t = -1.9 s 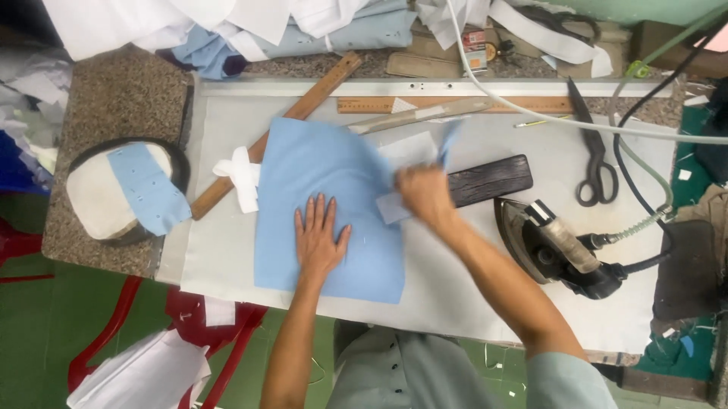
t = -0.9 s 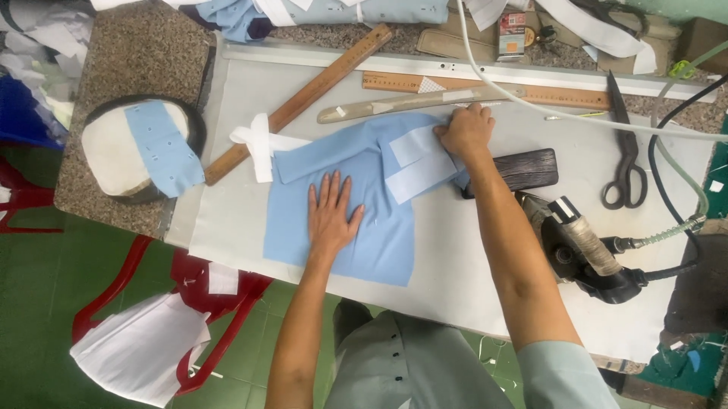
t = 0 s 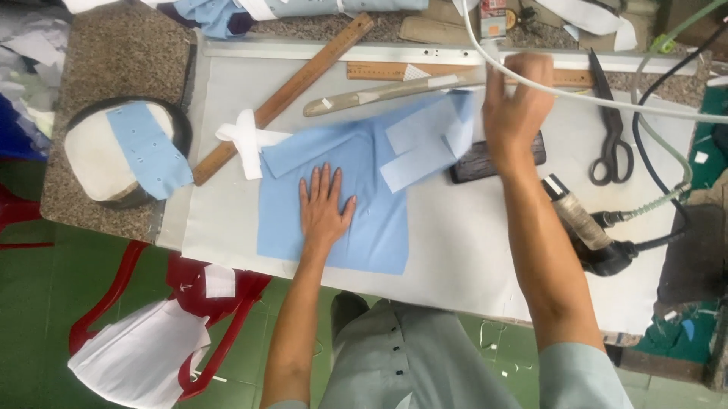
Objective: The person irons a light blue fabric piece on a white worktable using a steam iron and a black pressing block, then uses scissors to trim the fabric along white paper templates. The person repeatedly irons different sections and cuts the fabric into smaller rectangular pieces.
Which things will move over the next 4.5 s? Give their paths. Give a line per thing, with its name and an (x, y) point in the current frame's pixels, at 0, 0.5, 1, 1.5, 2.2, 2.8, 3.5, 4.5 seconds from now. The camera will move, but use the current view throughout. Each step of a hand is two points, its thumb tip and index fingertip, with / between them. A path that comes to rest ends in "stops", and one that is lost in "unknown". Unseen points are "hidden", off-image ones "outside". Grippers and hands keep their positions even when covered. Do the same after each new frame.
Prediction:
small white rectangular template piece: (495, 77) (389, 220) (387, 234) stops
steam iron: (582, 229) (582, 229) (558, 221) (494, 250) (489, 252) (410, 252) (415, 252) (412, 257)
black pressing block: (491, 158) (491, 158) (491, 158) (491, 158) (491, 158) (491, 158) (491, 158) (344, 185)
left hand: (354, 198)/(338, 169) (351, 200)/(338, 173) (390, 272)/(390, 237) (384, 278)/(390, 241) (378, 273)/(388, 238) (375, 268)/(384, 232) (444, 178)/(449, 161) (344, 213)/(343, 184)
right hand: (498, 60)/(508, 67) (370, 285)/(375, 260) (541, 206)/(569, 188) (481, 248)/(521, 227) (488, 238)/(514, 225) (399, 235)/(423, 238) stops

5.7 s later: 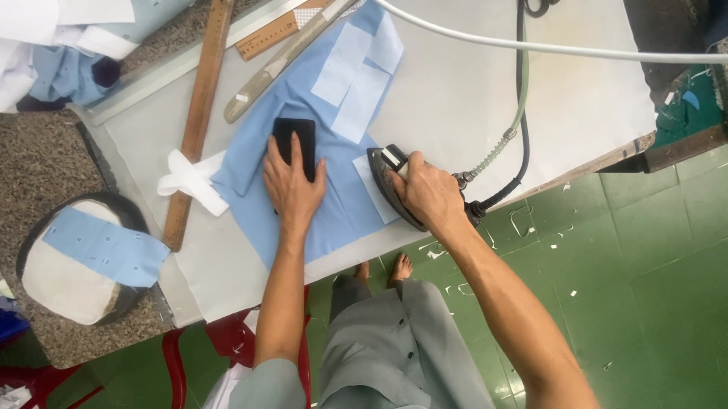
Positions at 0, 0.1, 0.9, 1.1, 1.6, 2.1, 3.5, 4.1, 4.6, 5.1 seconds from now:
large light blue fabric piece: (321, 145) (321, 145) (321, 145) (321, 145) (309, 147) (304, 148) outside (322, 225) (328, 223) (328, 223)
small white rectangular template piece: (374, 189) (374, 189) (374, 189) (374, 189) (374, 189) (374, 189) (391, 354) (381, 181) stops
steam iron: (409, 189) (409, 188) (508, 109) (510, 101) (513, 101) (523, 89) stops
black pressing block: (293, 159) (294, 159) (400, 184) (418, 144) (430, 117) (427, 109) (430, 44) stops
bunch of white strips: (191, 180) (191, 180) (191, 180) (191, 180) (191, 180) (191, 180) (191, 180) (187, 173) (80, 161) outside
left hand: (321, 163)/(294, 134) (321, 163)/(294, 134) (419, 186)/(405, 161) (439, 146)/(423, 121) (367, 76)/(349, 43) (347, 88)/(337, 77) unknown
right hand: (392, 175)/(414, 175) (392, 175)/(413, 175) (491, 91)/(518, 78) (516, 123)/(535, 80) (526, 137)/(532, 95) (411, 162)/(394, 144) (424, 314)/(415, 315) (402, 157)/(391, 138) (397, 166)/(392, 148) (452, 165)/(454, 144)

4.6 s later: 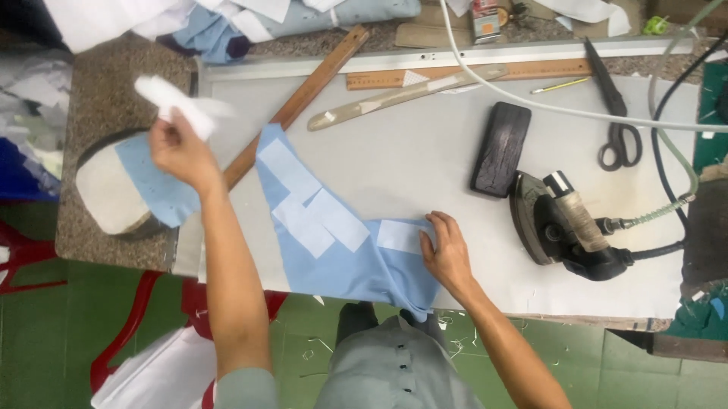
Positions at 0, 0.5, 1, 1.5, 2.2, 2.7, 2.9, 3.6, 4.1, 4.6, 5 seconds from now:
steam iron: (561, 225) (561, 225) (561, 225) (561, 225) (557, 222) (400, 241) (387, 240) (394, 242) stops
black pressing block: (500, 149) (500, 149) (500, 149) (500, 149) (500, 149) (500, 149) (500, 149) (507, 177) (511, 186) (511, 199) (510, 208)
bunch of white strips: (180, 106) (395, 25) (403, 39) hidden hidden hidden hidden hidden hidden hidden hidden
left hand: (188, 116)/(189, 119) (386, 43)/(370, 28) (337, 276)/(315, 256) (342, 287)/(321, 259) (411, 289)/(397, 260) (328, 278)/(299, 261) (432, 305)/(419, 290) (548, 205)/(524, 183) (534, 210)/(524, 186) (535, 243)/(525, 217) (536, 273)/(525, 246)
right hand: (423, 233)/(427, 216) (471, 258)/(481, 241) (428, 307)/(427, 279) (488, 282)/(490, 264) (553, 208)/(566, 193) (376, 262)/(386, 238) (360, 264)/(371, 240) (367, 259)/(380, 237) stops

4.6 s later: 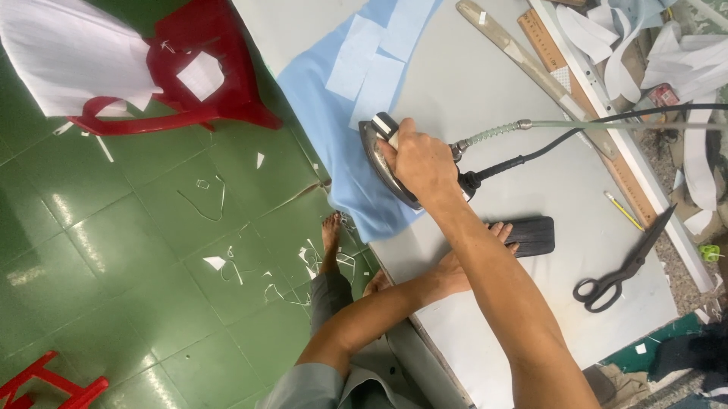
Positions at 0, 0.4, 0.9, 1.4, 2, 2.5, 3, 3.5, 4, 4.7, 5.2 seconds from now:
steam iron: (407, 162) (406, 162) (411, 159) (414, 144) (436, 177) (437, 177) (435, 179) (449, 196) (423, 150) (413, 143) (439, 180)
black pressing block: (507, 239) (506, 240) (317, 221) (379, 50) (371, 57) stops
left hand: (479, 284)/(497, 261) (458, 300)/(477, 276) (307, 248)/(322, 211) (372, 81)/(392, 49) (374, 91)/(388, 52) (376, 89)/(387, 51) (378, 81)/(386, 52) (377, 81)/(386, 50) (374, 70)/(384, 50) (373, 79)/(382, 50) (377, 83)/(384, 49)
right hand: (382, 147)/(406, 146) (381, 145)/(406, 146) (379, 147)/(405, 145) (376, 151)/(405, 145) (395, 179)/(421, 170) (399, 182)/(422, 172) (391, 181)/(424, 177) (406, 197)/(438, 194) (382, 155)/(408, 150) (376, 155)/(399, 150) (396, 178)/(421, 175)

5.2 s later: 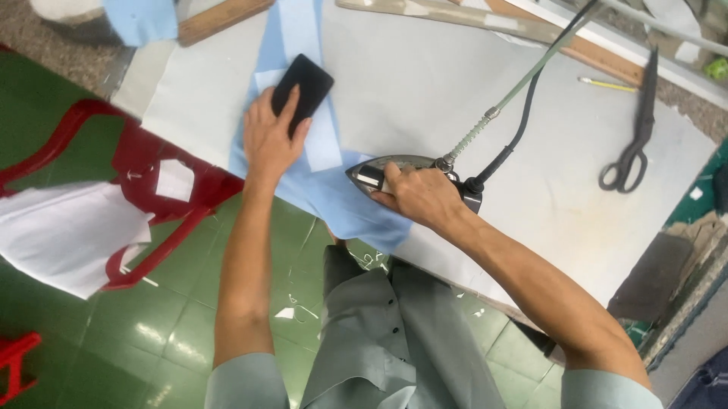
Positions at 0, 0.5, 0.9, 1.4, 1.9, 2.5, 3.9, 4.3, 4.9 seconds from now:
large light blue fabric piece: (311, 165) (311, 165) (311, 165) (311, 165) (314, 157) (299, 127) (292, 138) stops
steam iron: (412, 185) (491, 226) (633, 289) (684, 285) (676, 273) stops
black pressing block: (293, 100) (309, 117) (466, 225) (562, 218) stops
large black scissors: (640, 131) (640, 131) (640, 131) (640, 131) (640, 131) (640, 131) (468, 238) (428, 226) (418, 214)
left hand: (310, 120)/(297, 88) (323, 141)/(322, 107) (464, 246)/(491, 235) (523, 242)/(548, 220) (310, 132)/(293, 101) (315, 102)/(301, 61) (404, 231)/(369, 208) stops
right hand: (376, 196)/(397, 179) (448, 230)/(468, 220) (631, 269)/(642, 281) (686, 284)/(721, 288) (438, 229)/(449, 202) (448, 187)/(449, 175) (494, 260)/(483, 256) (452, 250)/(445, 250) (438, 241)/(437, 242)

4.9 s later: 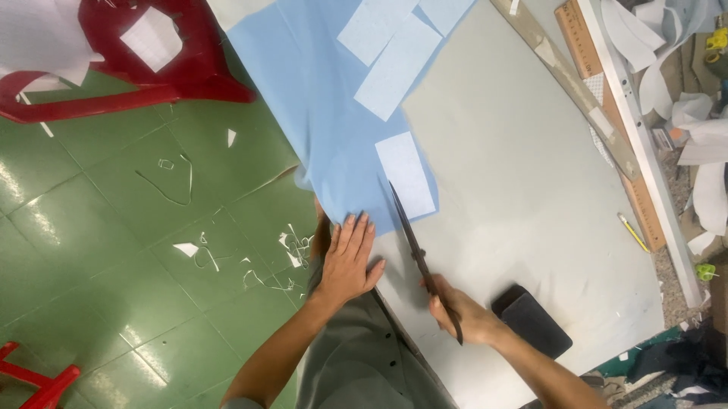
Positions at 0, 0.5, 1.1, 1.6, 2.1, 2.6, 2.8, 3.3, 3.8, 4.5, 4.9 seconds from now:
large light blue fabric piece: (347, 102) (347, 102) (351, 91) (380, 32) (386, 41) stops
small white rectangular template piece: (406, 176) (406, 176) (406, 176) (406, 176) (406, 176) (406, 176) (406, 176) (403, 182) (416, 179) (422, 183) (423, 183)
large black scissors: (422, 259) (410, 233) (447, 264) (354, 254) (321, 171) (331, 166) (318, 202) (411, 302) (448, 325) (433, 273) (438, 264)
left hand: (385, 259)/(373, 225) (383, 259)/(374, 224) (365, 213)/(356, 211) (367, 106)/(394, 80) (357, 100)/(389, 69) (354, 100)/(389, 67) (355, 99)/(387, 66) (380, 218)/(409, 168) (408, 235)/(428, 184) (424, 188)/(434, 151) (425, 188)/(436, 151)
right hand: (427, 298)/(416, 292) (420, 266)/(411, 273) (459, 302)/(429, 291) (325, 295)/(323, 272) (282, 182)/(279, 171) (291, 174)/(269, 175) (272, 222)/(266, 213) (372, 329)/(363, 305) (434, 367)/(416, 365) (415, 314)/(402, 311) (422, 304)/(406, 297)

